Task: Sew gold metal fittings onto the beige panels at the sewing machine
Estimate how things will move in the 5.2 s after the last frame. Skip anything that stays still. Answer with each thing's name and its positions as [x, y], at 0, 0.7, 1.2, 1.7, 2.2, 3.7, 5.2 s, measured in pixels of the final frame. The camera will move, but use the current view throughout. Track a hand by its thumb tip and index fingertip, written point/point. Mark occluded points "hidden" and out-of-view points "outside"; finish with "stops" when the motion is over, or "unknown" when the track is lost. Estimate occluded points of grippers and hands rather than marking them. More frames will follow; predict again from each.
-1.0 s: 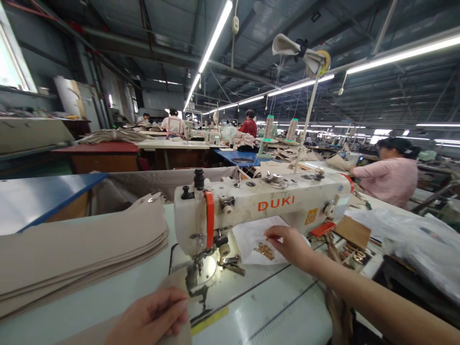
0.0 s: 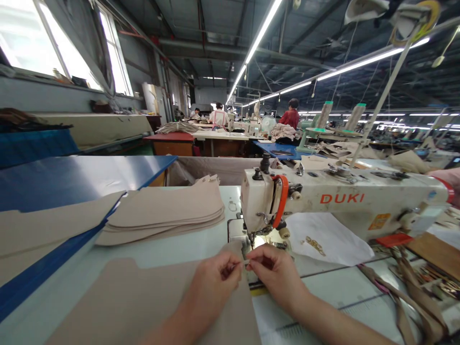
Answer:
beige fabric panel: [155, 309] [155, 309] [155, 309] [155, 309] [155, 309] [155, 309] [165, 330]
gold metal ring: [248, 265] [244, 268] [248, 260] [240, 272] [242, 269] [240, 270] hidden
left hand: [241, 268]/[242, 278] [249, 262]/[242, 273] [249, 263]/[244, 260] [243, 274]/[233, 276] [242, 272]/[235, 275] [238, 271]/[239, 258] [243, 269]/[247, 276]
right hand: [252, 265]/[247, 262] [244, 272]/[249, 268] [250, 261]/[251, 260] [234, 290]/[241, 268] [247, 270]/[249, 277] [254, 274]/[253, 281] [257, 273]/[251, 277]

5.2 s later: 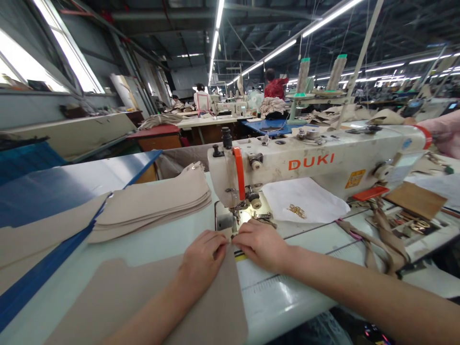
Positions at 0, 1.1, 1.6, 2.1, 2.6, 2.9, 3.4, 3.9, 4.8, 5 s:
beige fabric panel: [151, 302] [153, 288] [159, 281] [156, 286] [151, 291] [148, 294] [156, 291] [170, 261] [174, 256] [172, 264]
left hand: [223, 243]/[229, 248] [225, 241]/[228, 249] [227, 241]/[231, 248] [228, 241]/[231, 248] [228, 241]/[230, 250] [226, 242]/[232, 247] [229, 239]/[236, 242] [235, 222]/[241, 225] [236, 218]/[239, 221] [234, 223]/[239, 222]
right hand: [239, 244]/[234, 248] [231, 268]/[235, 264] [231, 269]/[238, 270] [231, 265]/[236, 265] [231, 262]/[234, 263] [232, 262]/[232, 261] [235, 258]/[238, 255] [242, 240]/[242, 238] stops

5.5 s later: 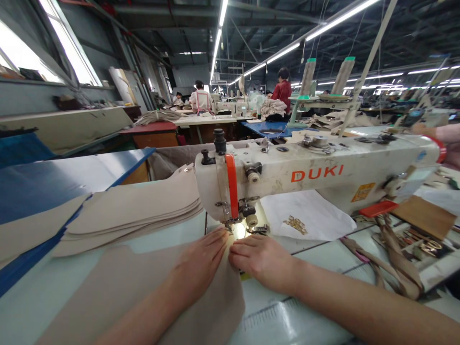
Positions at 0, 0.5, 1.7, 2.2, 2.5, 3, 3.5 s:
beige fabric panel: [147, 292] [153, 281] [128, 329] [63, 216] [25, 148] outside outside
left hand: [223, 249]/[233, 240] [225, 245]/[230, 238] [214, 265]/[223, 252] unknown
right hand: [234, 269]/[238, 268] [233, 264]/[238, 264] [225, 289]/[225, 286] [221, 303]/[209, 298] [219, 293]/[206, 288] [220, 286]/[209, 285] [221, 288]/[207, 288]

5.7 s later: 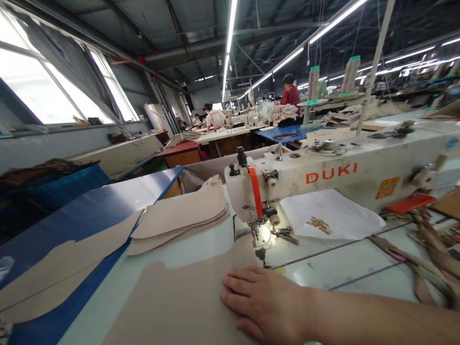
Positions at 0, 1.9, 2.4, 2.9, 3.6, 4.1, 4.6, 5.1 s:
beige fabric panel: [183, 302] [176, 325] stops
gold metal ring: hidden hidden hidden [298, 225] [269, 255] [268, 260] [270, 262] [272, 267]
right hand: [237, 330]/[221, 300] [315, 236]/[302, 238] [311, 224]/[308, 232] [297, 224]/[301, 225] [270, 257]/[273, 257] [268, 259]/[268, 255] [270, 261]/[267, 255] [271, 264]/[270, 259]

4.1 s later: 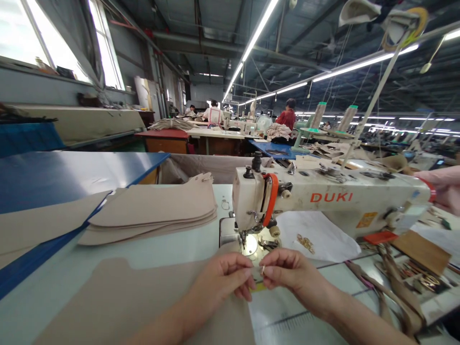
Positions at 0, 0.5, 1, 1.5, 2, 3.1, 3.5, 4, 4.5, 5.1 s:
gold metal ring: [263, 272] [265, 275] [264, 280] [268, 271] [261, 274] [247, 275] [246, 274] [242, 265] stops
small beige fabric tab: [257, 273] [259, 275] [259, 282] [262, 280] [258, 278] [250, 273] [250, 277] [247, 263] stops
left hand: [257, 271]/[254, 273] [258, 277]/[255, 281] [260, 281]/[258, 282] [259, 277]/[259, 279] [257, 279]/[255, 280] [243, 280]/[241, 281] [240, 277]/[240, 277] [241, 270]/[240, 270] [244, 269]/[244, 270] [244, 268]/[245, 271]
right hand: [265, 271]/[262, 267] [266, 274]/[261, 268] [265, 278]/[263, 272] [269, 274]/[270, 267] [260, 278]/[262, 273] [248, 284]/[250, 271] [250, 286]/[253, 278] [255, 269]/[254, 275] [253, 270]/[252, 275] [254, 269]/[249, 277]

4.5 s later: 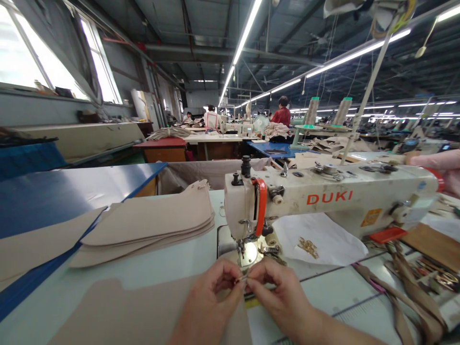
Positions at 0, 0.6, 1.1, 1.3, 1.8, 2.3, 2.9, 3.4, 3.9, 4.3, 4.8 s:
beige fabric panel: [140, 316] [140, 316] [140, 316] [140, 316] outside outside outside outside outside [182, 329] [190, 316]
small beige fabric tab: [244, 278] [246, 280] [246, 287] [245, 286] [237, 283] [239, 280] [241, 283] hidden hidden hidden hidden
left hand: [242, 284]/[242, 284] [242, 282]/[242, 285] [238, 289]/[242, 280] [224, 299]/[227, 266] [224, 295]/[230, 287] [232, 285]/[236, 295] [234, 285]/[239, 292] [235, 283]/[240, 292] [237, 283]/[240, 293] [238, 281]/[241, 289] [240, 280]/[243, 287]
right hand: [251, 284]/[251, 289] [252, 282]/[248, 292] [253, 289]/[253, 300] [252, 286]/[251, 293] [238, 286]/[239, 296] unknown

